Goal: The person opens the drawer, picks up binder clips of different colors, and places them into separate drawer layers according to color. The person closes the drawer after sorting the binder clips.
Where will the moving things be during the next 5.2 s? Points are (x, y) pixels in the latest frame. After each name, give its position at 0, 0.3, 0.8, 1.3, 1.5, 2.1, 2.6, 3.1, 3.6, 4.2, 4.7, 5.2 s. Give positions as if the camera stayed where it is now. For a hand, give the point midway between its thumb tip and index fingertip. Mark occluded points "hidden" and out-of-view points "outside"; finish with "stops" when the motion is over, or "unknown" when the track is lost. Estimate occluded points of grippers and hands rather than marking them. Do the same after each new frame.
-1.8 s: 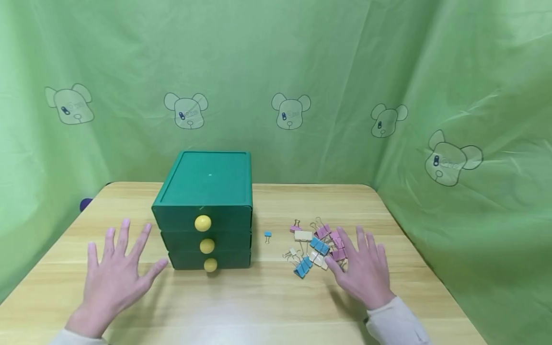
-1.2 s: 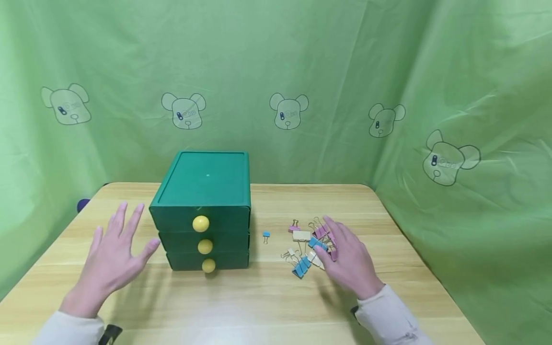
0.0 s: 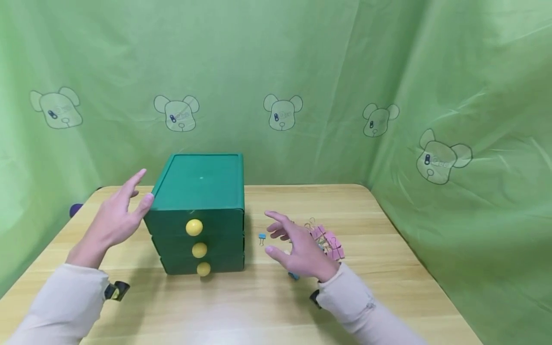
green top drawer with yellow knob: (195, 222) (195, 222) (195, 222) (195, 222) (195, 222) (195, 223) (194, 225) (193, 232) (191, 243) (190, 254) (188, 260) (187, 262)
left hand: (164, 181) (168, 176) (175, 173) (183, 179) stops
right hand: (278, 229) (265, 231) (240, 233) (222, 233) (217, 234) (209, 235) (207, 239) (206, 247) (205, 259) (204, 271) (204, 278) (204, 281)

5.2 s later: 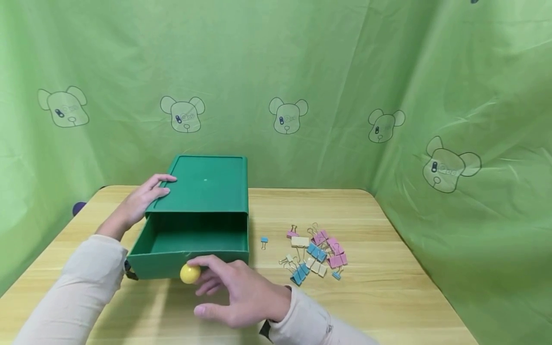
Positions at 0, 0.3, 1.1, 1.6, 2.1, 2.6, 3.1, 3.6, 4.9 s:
large blue binder clip: (300, 274) (300, 274) (300, 274) (300, 274) (300, 274) (300, 274) (300, 274) (297, 272) (295, 264)
right hand: (206, 284) (213, 281) (259, 249) (289, 217) (302, 215) (306, 236) (307, 258) (307, 272) (306, 266)

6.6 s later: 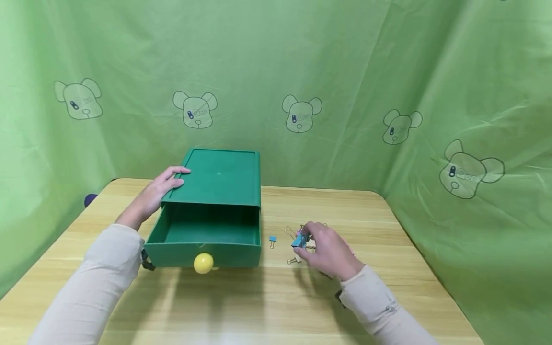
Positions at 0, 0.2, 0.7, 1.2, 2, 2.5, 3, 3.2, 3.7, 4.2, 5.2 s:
large blue binder clip: (300, 241) (300, 237) (297, 234) (295, 226) (293, 218) (290, 211) (283, 206) (279, 205) (266, 203) (254, 205) (246, 214)
right hand: (311, 243) (311, 240) (310, 236) (307, 230) (305, 222) (303, 216) (296, 211) (293, 210) (281, 209) (268, 210) (261, 219)

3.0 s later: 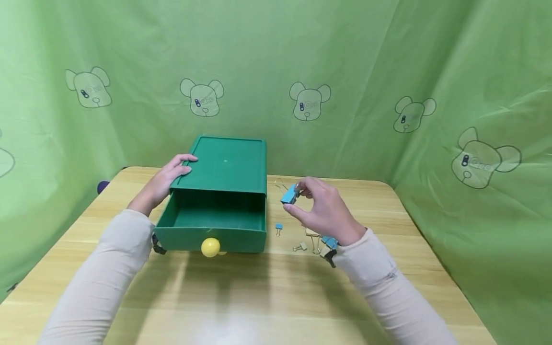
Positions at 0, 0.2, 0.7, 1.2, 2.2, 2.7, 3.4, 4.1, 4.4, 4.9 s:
large blue binder clip: (290, 196) (286, 194) (273, 192) (261, 194) (254, 202) (252, 204) (250, 222) stops
right hand: (303, 200) (300, 199) (288, 198) (275, 199) (268, 208) (268, 210) (268, 209) (277, 205) (285, 204) (301, 202)

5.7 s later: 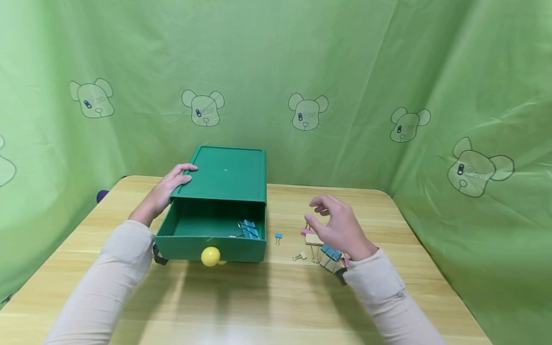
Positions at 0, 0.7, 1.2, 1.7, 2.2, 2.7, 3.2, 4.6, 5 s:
large blue binder clip: (331, 252) (331, 252) (331, 252) (331, 252) (330, 250) (330, 249) (331, 246) (330, 237) (329, 234)
right hand: (321, 211) (337, 220) (345, 227) (346, 235) (346, 242) (345, 240) (347, 236) (346, 226) (346, 223)

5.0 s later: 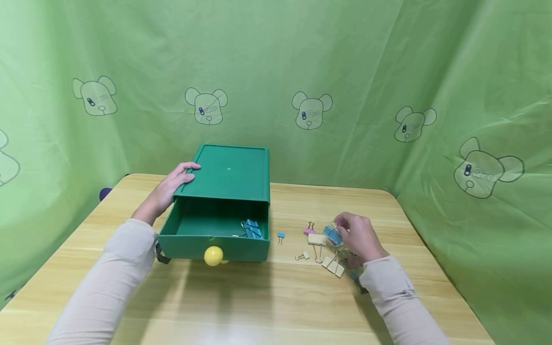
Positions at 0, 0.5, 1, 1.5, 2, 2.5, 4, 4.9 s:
large blue binder clip: (333, 235) (331, 232) (328, 229) (328, 229) (324, 224) (322, 219) (310, 208) (302, 202)
right hand: (350, 224) (348, 221) (346, 218) (345, 217) (341, 211) (340, 206) (329, 196) (320, 190)

